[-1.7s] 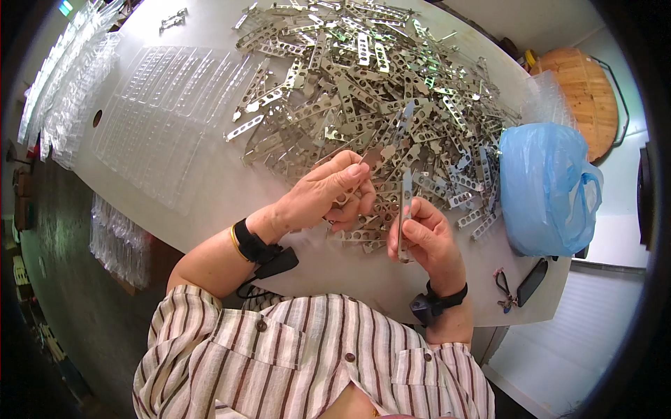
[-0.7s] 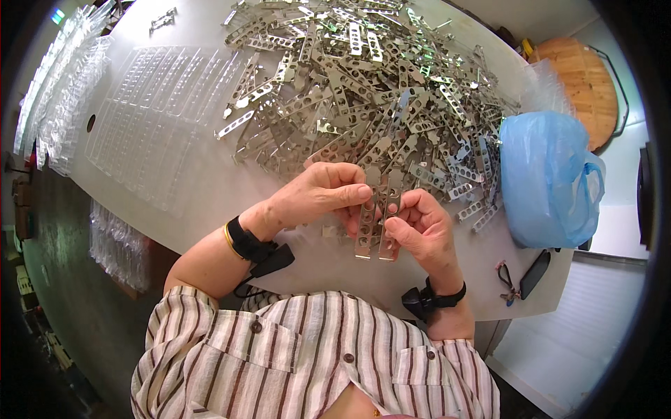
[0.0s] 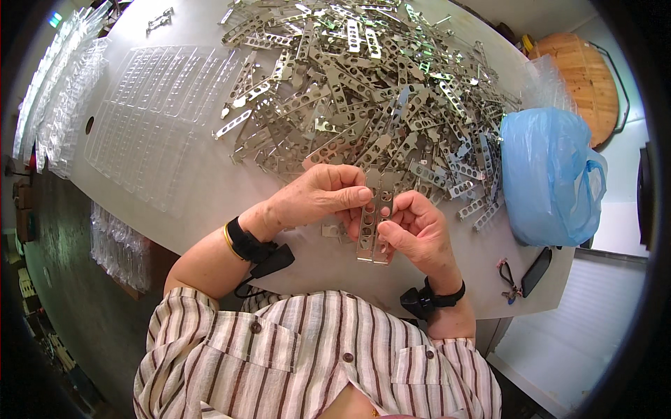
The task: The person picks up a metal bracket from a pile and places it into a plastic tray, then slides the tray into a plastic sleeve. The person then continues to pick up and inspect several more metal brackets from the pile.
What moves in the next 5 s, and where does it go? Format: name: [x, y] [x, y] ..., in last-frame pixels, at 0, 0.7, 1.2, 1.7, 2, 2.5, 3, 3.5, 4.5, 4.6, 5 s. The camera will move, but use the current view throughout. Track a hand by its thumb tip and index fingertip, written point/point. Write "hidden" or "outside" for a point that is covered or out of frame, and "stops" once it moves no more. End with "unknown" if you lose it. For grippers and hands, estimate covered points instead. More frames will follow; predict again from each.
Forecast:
perforated metal bracket: [368, 216] [366, 210] [372, 218] [374, 228] [359, 212] [369, 220] stops
left hand: [369, 191]/[364, 205] [365, 188]/[361, 201] [369, 202]/[367, 213] [372, 210]/[377, 207] [363, 198]/[376, 164] [365, 184]/[366, 190] [364, 183]/[364, 189] [365, 184]/[365, 191] [364, 184]/[359, 190] [364, 184]/[358, 192] [360, 191]/[356, 198]
right hand: [384, 225]/[390, 213] [384, 218]/[389, 209] [382, 213]/[382, 212] [380, 227]/[385, 223] [388, 210]/[389, 206] [392, 223]/[397, 222] [386, 228]/[392, 228] [384, 229]/[391, 229] [389, 222]/[398, 225] [394, 219]/[401, 221] [381, 236]/[383, 235]

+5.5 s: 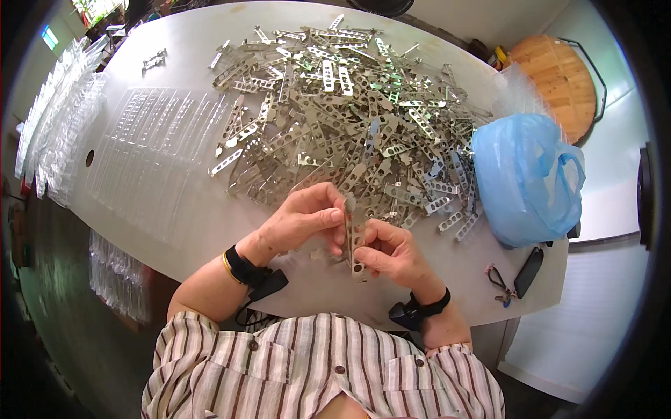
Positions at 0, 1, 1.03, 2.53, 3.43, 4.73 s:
perforated metal bracket: [347, 230] [352, 225] [352, 225] [347, 249] [350, 245] [369, 212]
perforated metal bracket: [356, 243] [365, 237] [369, 234] [350, 248] [354, 243] [373, 213]
left hand: [340, 209]/[340, 214] [344, 213]/[346, 217] [344, 211]/[345, 215] [354, 234]/[352, 241] [352, 238]/[351, 247] [349, 220]/[354, 214]
right hand: [359, 253]/[364, 251] [368, 241]/[372, 240] [370, 239]/[375, 238] [358, 241]/[354, 253] [368, 234]/[370, 223] [388, 219]/[387, 210]

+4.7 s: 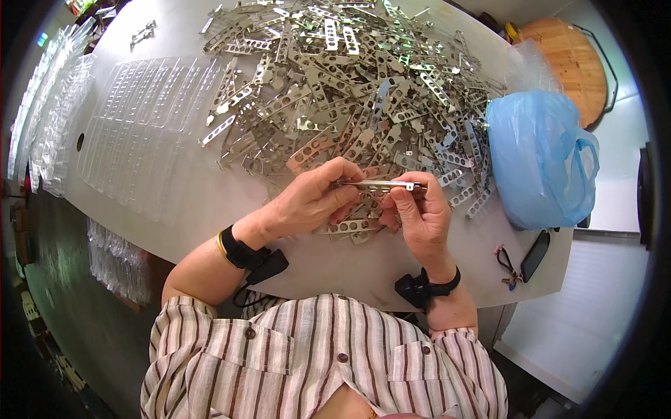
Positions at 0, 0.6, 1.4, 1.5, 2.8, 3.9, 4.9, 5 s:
perforated metal bracket: [377, 184] [380, 187] [367, 198] [369, 197] [377, 196] [289, 84] [344, 79] [343, 80]
perforated metal bracket: [382, 185] [384, 188] [371, 199] [372, 198] [381, 196] [293, 82] [346, 79] [344, 80]
left hand: [354, 193]/[360, 186] [351, 194]/[357, 191] [353, 209]/[351, 210] [353, 208]/[351, 209] [361, 201]/[357, 210] [293, 96]/[287, 101] [346, 84]/[335, 83] [347, 88]/[334, 87]
right hand: [398, 192]/[397, 182] [395, 194]/[397, 188] [378, 201]/[380, 195] [379, 201]/[379, 194] [438, 185]/[411, 179] [438, 168]/[414, 165] [434, 161]/[409, 160] [436, 161]/[412, 159]

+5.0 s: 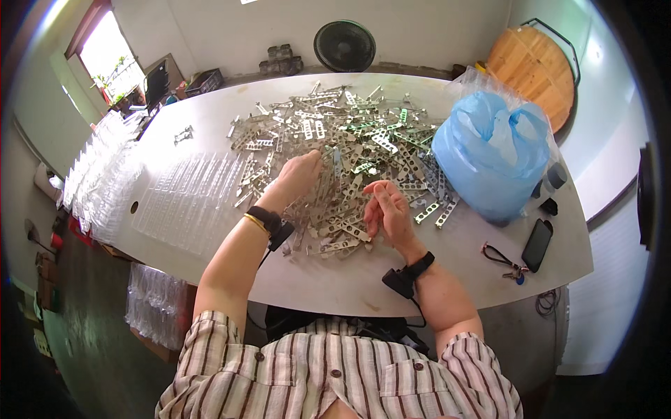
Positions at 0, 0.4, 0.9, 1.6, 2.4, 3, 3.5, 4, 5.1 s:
perforated metal bracket: [318, 156] [332, 161] [357, 169] [327, 197] [322, 209] [315, 217] [300, 196] [307, 198] [309, 198]
perforated metal bracket: [319, 156] [334, 161] [360, 169] [328, 197] [323, 209] [316, 217] [301, 196] [308, 198] [310, 198]
clear plastic sleeve: hidden hidden hidden hidden hidden [412, 100] [314, 175] [314, 199] [349, 168]
left hand: [321, 161]/[314, 162] [311, 169]/[306, 172] [354, 176]/[356, 188] [322, 207]/[324, 219] [312, 217]/[314, 230] [310, 213]/[322, 220] [296, 201]/[309, 206] [300, 201]/[314, 206] [304, 200]/[316, 209]
right hand: [381, 185]/[367, 192] [382, 181]/[368, 188] [368, 183]/[361, 187] [464, 140]/[457, 139] [507, 166]/[507, 158] [440, 157]/[444, 150] [361, 194]/[361, 190] [339, 229]/[338, 225] [367, 170]/[365, 170]

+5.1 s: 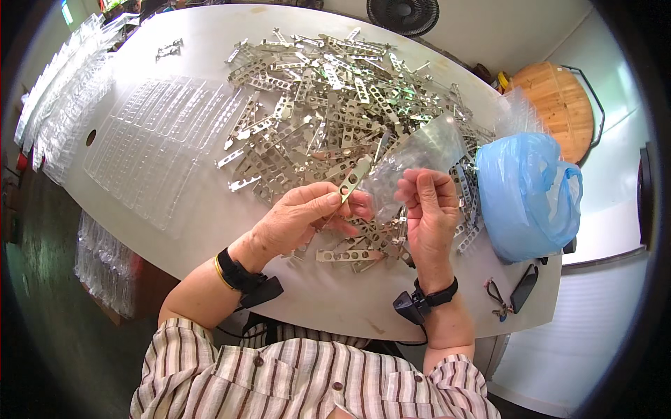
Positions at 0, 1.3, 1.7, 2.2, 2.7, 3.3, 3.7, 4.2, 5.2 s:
perforated metal bracket: [345, 191] [335, 183] [335, 182] [337, 184] [351, 208] [353, 211] [355, 216] [358, 227] [368, 232]
perforated metal bracket: [346, 191] [336, 183] [336, 182] [338, 184] [354, 209] [355, 211] [357, 217] [360, 228] [370, 234]
clear plastic sleeve: [411, 168] [409, 188] [415, 184] [423, 189] [434, 186] [417, 197] [410, 207] [402, 224] [406, 224]
left hand: [336, 192]/[350, 208] [325, 188]/[346, 186] [326, 185]/[347, 189] [329, 187]/[352, 192] [343, 208]/[349, 227] [348, 221]/[352, 229] [351, 228]/[363, 199] [353, 235]/[360, 222] [354, 240]/[359, 242]
right hand: [428, 177]/[423, 174] [465, 187]/[450, 191] [467, 188]/[452, 186] [435, 190]/[426, 195] [451, 188]/[443, 196] [431, 197]/[426, 205] [408, 209]/[406, 216] [388, 231]/[384, 215] [385, 231]/[375, 219]

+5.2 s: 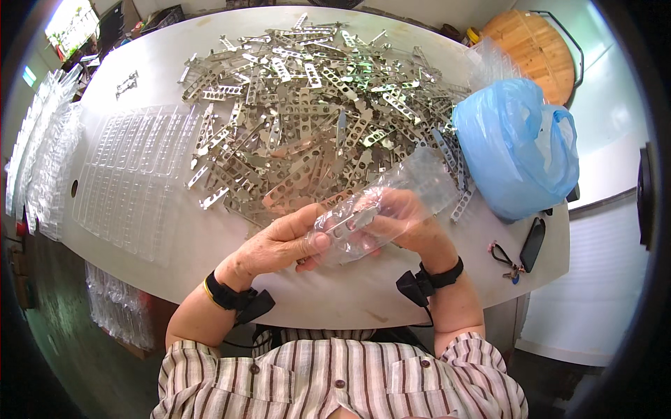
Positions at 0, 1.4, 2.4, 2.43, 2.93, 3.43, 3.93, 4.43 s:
perforated metal bracket: [342, 224] [350, 235] [344, 219] [344, 219] [343, 208] [334, 204] [335, 211] [336, 204]
perforated metal bracket: [344, 225] [352, 236] [346, 220] [346, 220] [345, 210] [336, 205] [337, 212] [338, 205]
clear plastic sleeve: [382, 207] [371, 226] [358, 215] [358, 215] [350, 205] [341, 201] [344, 214] [342, 208]
left hand: [327, 236]/[335, 235] [337, 247]/[352, 204] [330, 236]/[341, 200] [329, 236]/[341, 201] [317, 228]/[331, 208] [324, 221]/[327, 200] [325, 226]/[328, 213] [314, 203]/[320, 201]
right hand: [361, 218]/[349, 208] [346, 253]/[339, 235] [343, 236]/[335, 225] [343, 236]/[336, 225] [379, 212]/[361, 188] [363, 200]/[366, 197] [352, 218]/[349, 206] [372, 194]/[365, 200]

